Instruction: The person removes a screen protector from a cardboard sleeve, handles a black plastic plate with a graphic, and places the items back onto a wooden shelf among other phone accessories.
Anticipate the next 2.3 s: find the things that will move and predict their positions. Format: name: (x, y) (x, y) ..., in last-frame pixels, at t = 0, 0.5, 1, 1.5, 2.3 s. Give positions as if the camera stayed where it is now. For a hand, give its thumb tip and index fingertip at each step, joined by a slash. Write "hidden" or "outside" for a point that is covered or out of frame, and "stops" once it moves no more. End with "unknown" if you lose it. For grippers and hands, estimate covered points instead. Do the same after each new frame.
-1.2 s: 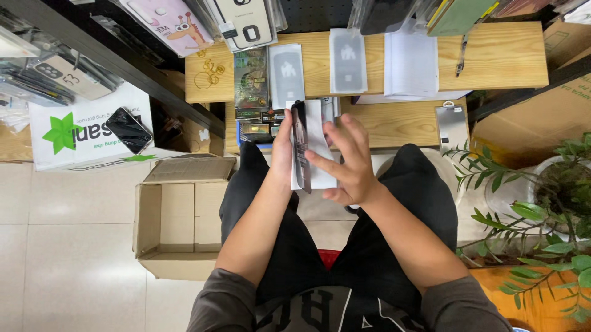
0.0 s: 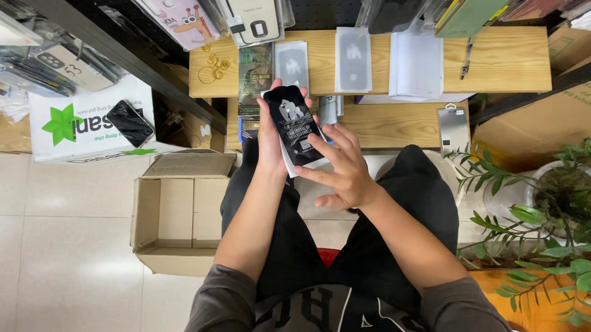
black screen protector plate with white graphic: (295, 125) (283, 123) (298, 127) (334, 150) (340, 147)
white paper sleeve: (289, 136) (287, 135) (292, 138) (322, 154) (327, 137)
left hand: (259, 97)/(280, 80) (246, 97)/(270, 79) (263, 98)/(283, 82) (312, 119)/(331, 102) (351, 152)/(330, 103)
right hand: (317, 210)/(294, 172) (334, 194)/(315, 156) (318, 208)/(298, 172) (347, 170)/(323, 132) (353, 137)/(345, 104)

